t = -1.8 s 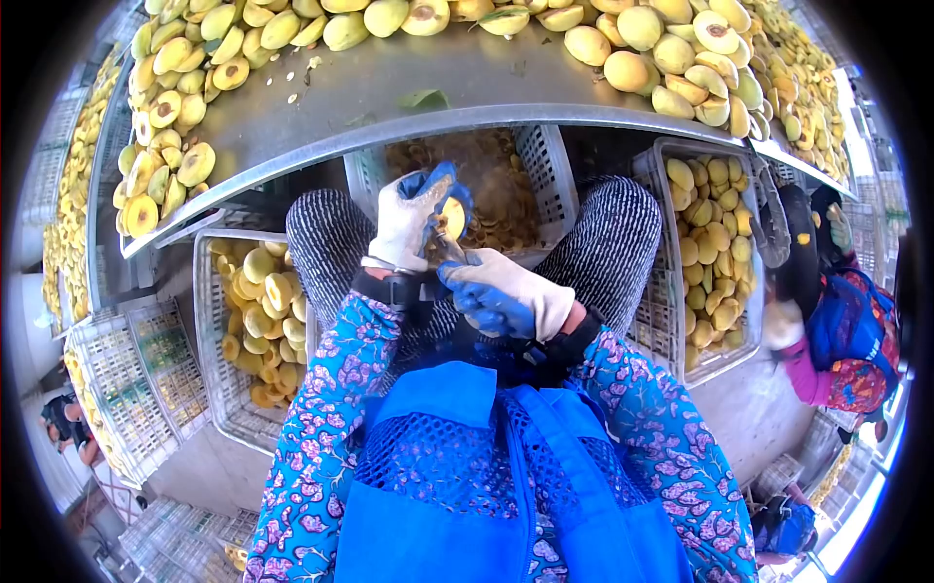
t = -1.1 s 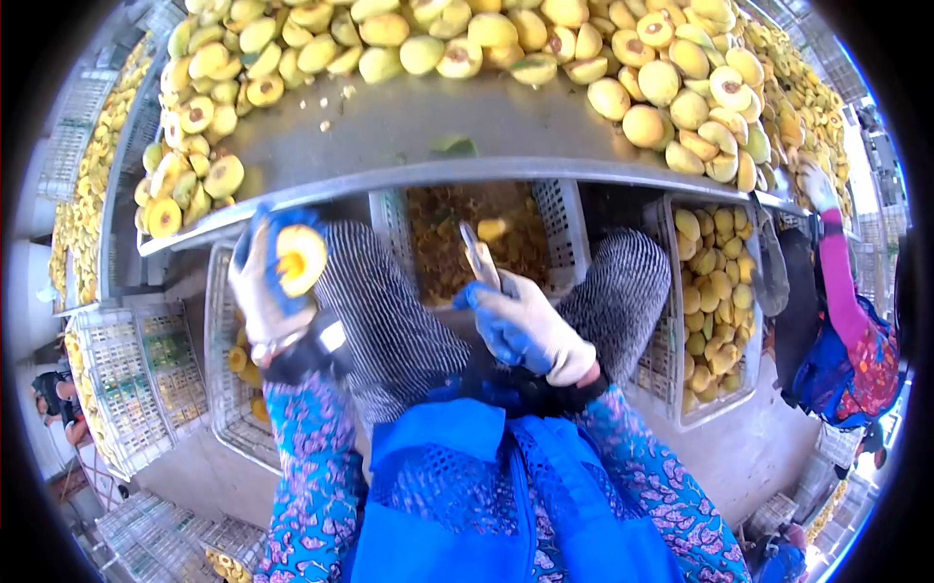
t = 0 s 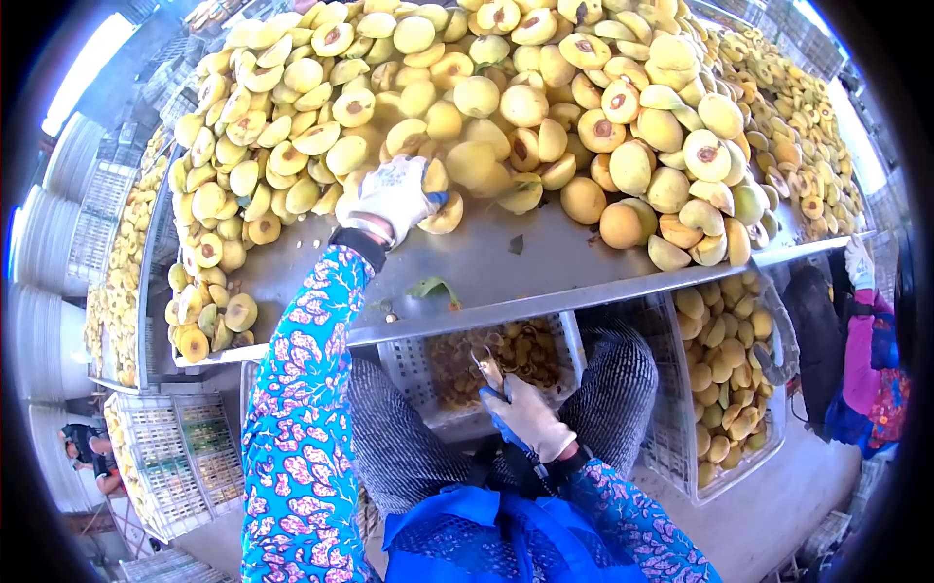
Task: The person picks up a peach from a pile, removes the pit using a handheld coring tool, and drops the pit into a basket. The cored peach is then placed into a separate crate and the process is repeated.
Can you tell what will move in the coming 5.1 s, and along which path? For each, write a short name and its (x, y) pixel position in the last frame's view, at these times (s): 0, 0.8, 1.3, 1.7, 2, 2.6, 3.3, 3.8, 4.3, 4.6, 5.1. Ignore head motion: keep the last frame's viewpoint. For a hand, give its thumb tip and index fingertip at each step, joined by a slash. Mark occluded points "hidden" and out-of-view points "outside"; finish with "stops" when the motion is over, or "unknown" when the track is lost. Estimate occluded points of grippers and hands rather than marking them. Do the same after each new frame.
metal loop coring tool: (489, 370) (499, 353) (457, 405) (456, 400) (452, 416) (453, 420) (437, 429) (442, 417) (488, 370) (445, 381) (518, 352)
yellow peach half: (441, 211) (454, 371) (432, 371) (436, 373) (447, 379) (455, 380) (444, 394) (456, 368) (428, 372) (454, 379) (427, 399)
left hand: (444, 201)/(424, 173) (397, 375)/(427, 346) (391, 359)/(421, 345) (403, 362)/(428, 352) (412, 354)/(429, 349) (430, 356)/(438, 361) (426, 359)/(445, 363) (421, 342)/(440, 336) (369, 355)/(403, 336) (424, 376)/(447, 362) (408, 390)/(421, 370)
right hand: (486, 395)/(493, 394) (480, 379)/(473, 376) (452, 437)/(473, 428) (448, 432)/(467, 423) (440, 453)/(454, 455) (441, 444)/(451, 454) (454, 443)/(438, 467) (464, 427)/(447, 450) (473, 397)/(474, 401) (443, 417)/(463, 399) (496, 374)/(516, 374)

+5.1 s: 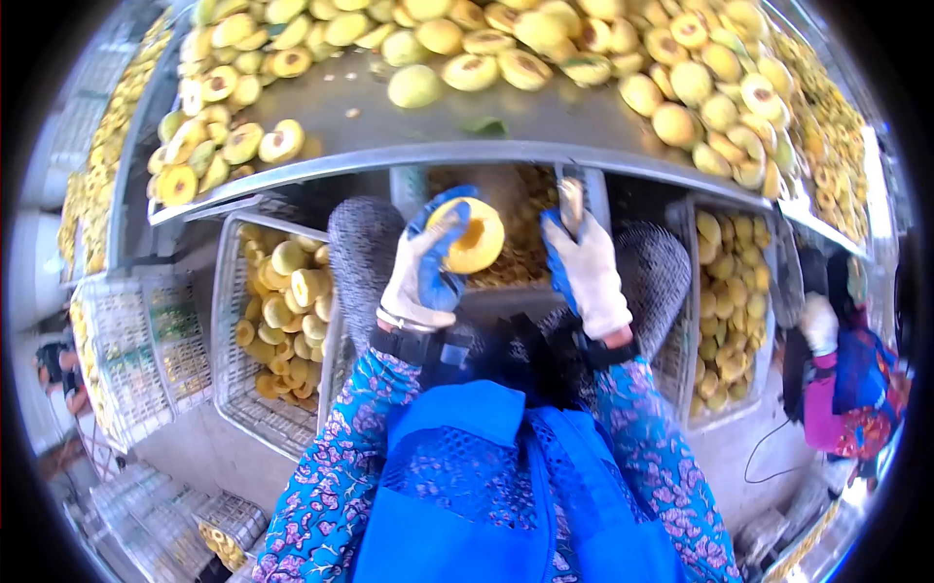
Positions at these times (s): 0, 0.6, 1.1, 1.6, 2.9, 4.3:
metal loop coring tool: (571, 204) (529, 244) (525, 238) (507, 236) (564, 209) (504, 276)
yellow peach half: (282, 141) (282, 141) (296, 130) (472, 195) (497, 246) (497, 242)
left hand: (459, 209)/(472, 195) (249, 161)/(238, 154) (306, 124)/(294, 109) (493, 195)/(471, 169) (474, 202)/(508, 211) (469, 200)/(494, 208)
right hand: (546, 221)/(560, 231) (516, 264)/(533, 268) (514, 259)/(531, 254) (496, 270)/(516, 265) (537, 234)/(549, 237) (495, 310)/(508, 307)

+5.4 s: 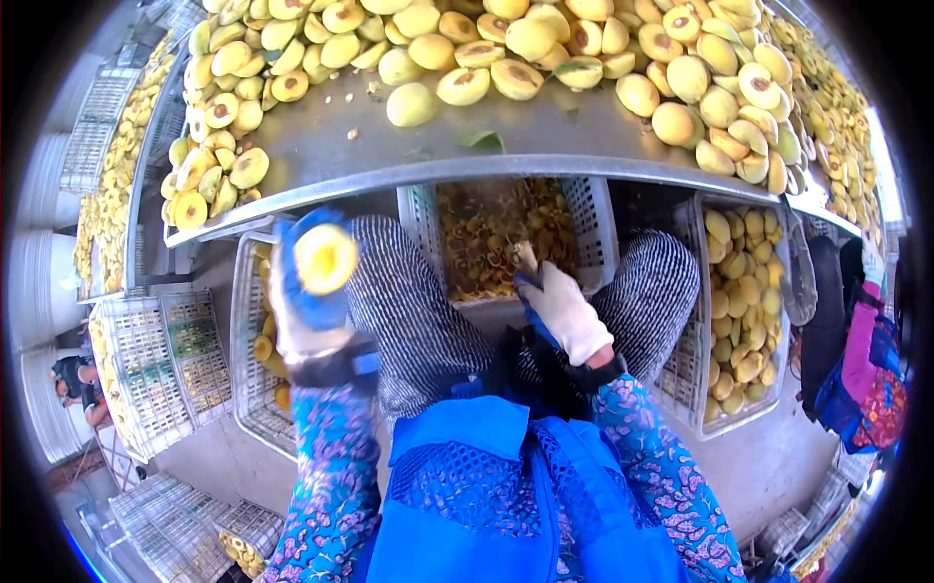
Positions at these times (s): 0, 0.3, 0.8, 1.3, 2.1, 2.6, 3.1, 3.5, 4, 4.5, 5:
metal loop coring tool: (525, 261) (524, 261) (543, 242) (515, 231) (543, 237) (560, 248) (572, 241) (620, 205) (545, 213) (507, 239) (511, 257)
greenish-yellow peach half: (410, 105) (410, 105) (413, 98) (446, 191) (241, 169) (248, 179) stops
yellow peach half: (463, 86) (463, 86) (463, 86) (463, 86) (463, 86) (463, 86) (476, 84) (481, 132) (504, 242) (505, 237) (490, 225)
left hand: (279, 236)/(314, 215) (299, 186)/(281, 168) (423, 114)/(415, 82) (393, 182)/(434, 160) (235, 172)/(227, 163) (253, 165)/(226, 150) (494, 97)/(463, 79) (477, 112)/(477, 100) (488, 210)/(506, 199) (470, 192)/(509, 196) (462, 186)/(491, 185)
right hand: (522, 280)/(539, 280) (521, 283)/(530, 284) (536, 264)/(542, 269) (502, 270)/(513, 277) (524, 259)/(527, 260) (544, 271)/(549, 280) (558, 264)/(559, 277) (594, 227)/(594, 226) (524, 240)/(545, 208) (512, 267)/(529, 247) (502, 290)/(525, 279)

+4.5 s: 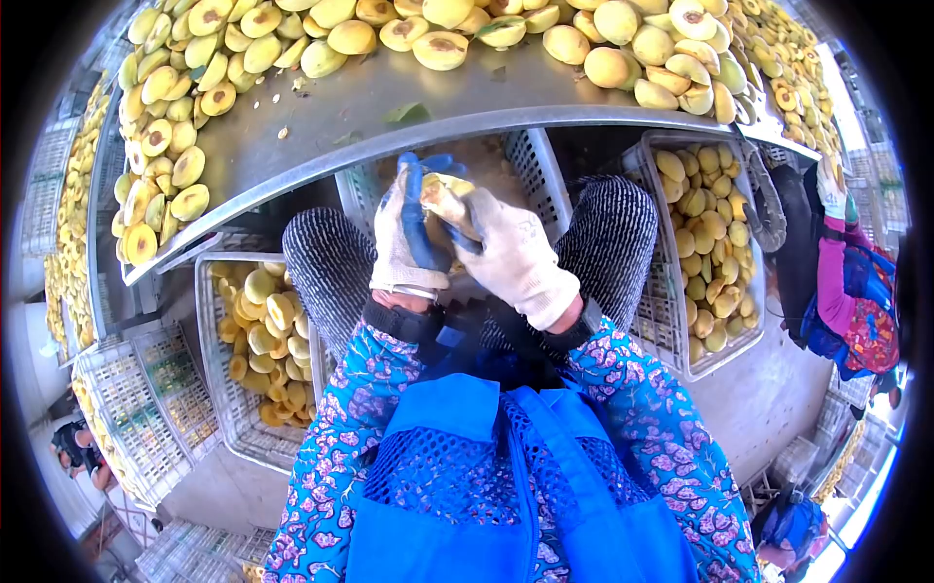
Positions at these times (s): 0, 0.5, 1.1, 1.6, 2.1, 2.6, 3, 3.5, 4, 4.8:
metal loop coring tool: (445, 204) (453, 222) (454, 243) (440, 255) (476, 208) (513, 187) (532, 179) (468, 154) (468, 214) (452, 245)
yellow peach half: (445, 204) (426, 193) (439, 216) (445, 226) (229, 285) hidden hidden hidden hidden hidden
yellow peach half: (441, 50) (441, 50) (441, 50) (441, 50) (441, 50) (446, 52) (442, 74) (422, 194) (407, 202) (442, 212)
left hand: (400, 164)/(442, 162) (388, 157)/(419, 152) (426, 157)/(447, 173) (430, 175)/(451, 186) (205, 261)/(201, 250) (462, 40)/(449, 21) (458, 70)/(448, 54) (361, 157)/(415, 146) (352, 173)/(401, 160) (423, 160)/(440, 179)
right hand: (454, 231)/(469, 208) (449, 257)/(472, 242) (458, 264)/(450, 288) (461, 272)/(447, 306) (471, 234)/(473, 246) (505, 206)/(507, 219) (519, 195)/(519, 204) (451, 185)/(471, 140) (454, 247)/(480, 230) (440, 284)/(446, 293)

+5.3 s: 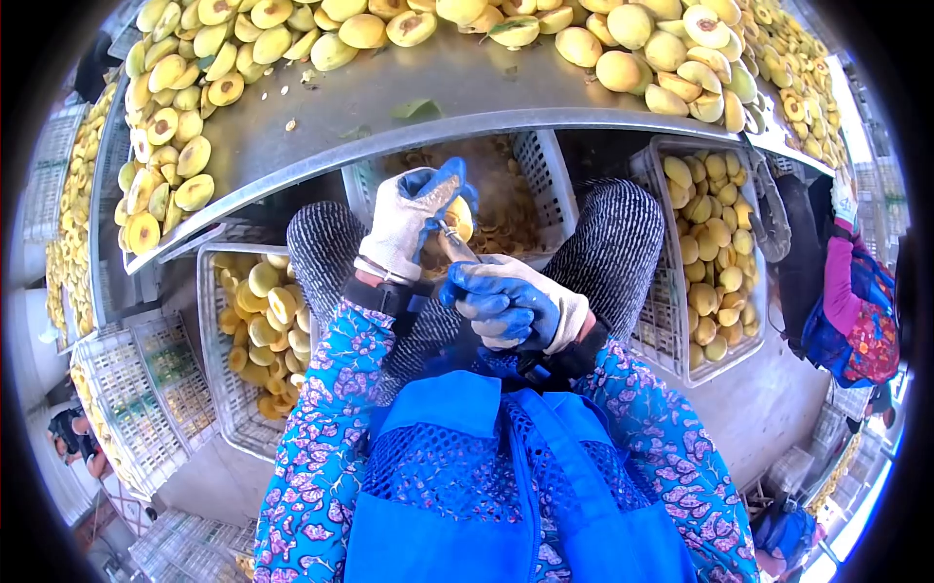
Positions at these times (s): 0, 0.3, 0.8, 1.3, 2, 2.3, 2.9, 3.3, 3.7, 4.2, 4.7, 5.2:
metal loop coring tool: (455, 248) (443, 242) (432, 246) (477, 231) (498, 203) (514, 159) (436, 216) (452, 262) (447, 264) (442, 264) (436, 261) (466, 229)
yellow peach half: (455, 220) (442, 218) (432, 214) hidden hidden hidden hidden hidden hidden hidden hidden hidden
yellow peach half: (412, 28) (412, 28) (412, 28) (412, 28) (423, 42) (373, 106) (403, 197) (428, 226) (436, 231) (434, 234) (438, 234) (225, 260)
left hand: (454, 167)/(462, 186) (437, 164)/(446, 177) (409, 160)/(444, 174) (196, 215)/(183, 208) (428, 46)/(417, 23) (331, 87)/(387, 75) (395, 171)/(402, 153) (417, 166)/(433, 188) (421, 172)/(430, 192) (422, 187)/(434, 199) (431, 187)/(445, 203) (191, 230)/(203, 225)
right hand: (467, 267)/(457, 294) (455, 259)/(437, 290) (457, 264)/(439, 296) (474, 252)/(488, 259) (490, 226)/(487, 230) (497, 194)/(499, 202) (436, 257)/(457, 236) (444, 300)/(456, 304) (437, 290)/(451, 295) (441, 283)/(436, 310) (453, 281)/(435, 314) (463, 252)/(470, 255)

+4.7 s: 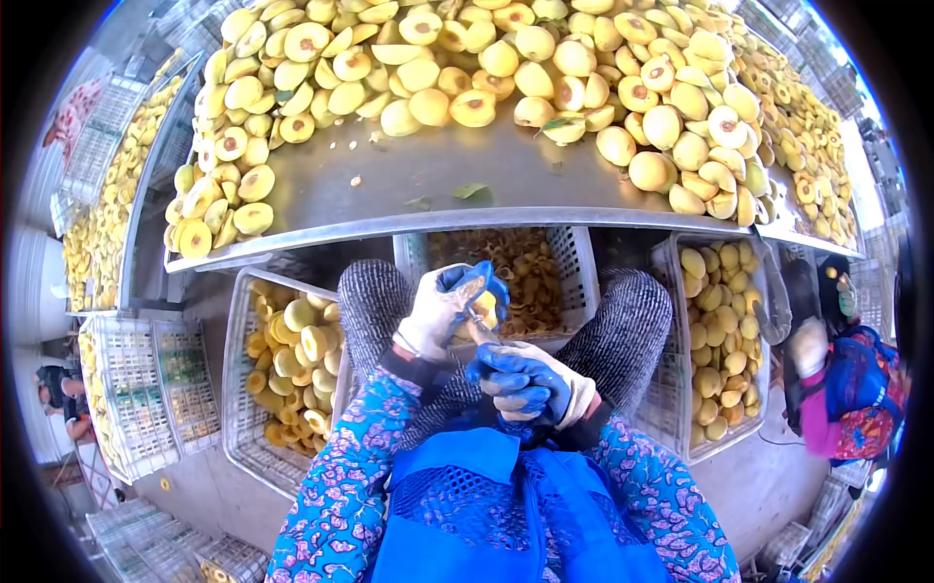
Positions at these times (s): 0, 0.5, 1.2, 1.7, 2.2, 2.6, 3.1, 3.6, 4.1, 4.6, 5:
metal loop coring tool: (480, 331) (502, 305) (509, 307) (520, 264) (490, 292) (478, 310) (506, 304) (507, 307) (512, 298) (472, 273) (471, 295)
yellow peach half: (483, 308) (282, 290) hidden hidden hidden hidden hidden hidden hidden hidden hidden
orange-yellow peach half: (473, 108) (473, 108) (441, 156) (411, 207) (464, 261) (475, 277) (447, 264) hidden hidden hidden hidden
pale yellow peach half: (400, 118) (400, 118) (400, 118) (400, 118) (400, 118) (400, 118) (400, 118) (400, 118) (392, 124) (426, 251) (457, 272)
left hand: (482, 267)/(491, 282) (256, 255)/(266, 252) (436, 118)/(440, 106) (370, 177)/(407, 174) (483, 260)/(478, 228) (462, 242)/(470, 241) (416, 223)/(454, 225) (320, 200)/(304, 188) (411, 133)/(394, 117) (382, 221)/(424, 206) (427, 241)/(448, 229)
right hand: (492, 350)/(473, 375) (498, 325)/(502, 328) (502, 323)/(508, 327) (509, 294)/(515, 303) (478, 324)/(494, 319) (467, 340)/(474, 344) (526, 325)/(506, 353) (505, 328)/(516, 329) (508, 319)/(513, 323) (463, 305)/(481, 302) (460, 327)/(479, 323)

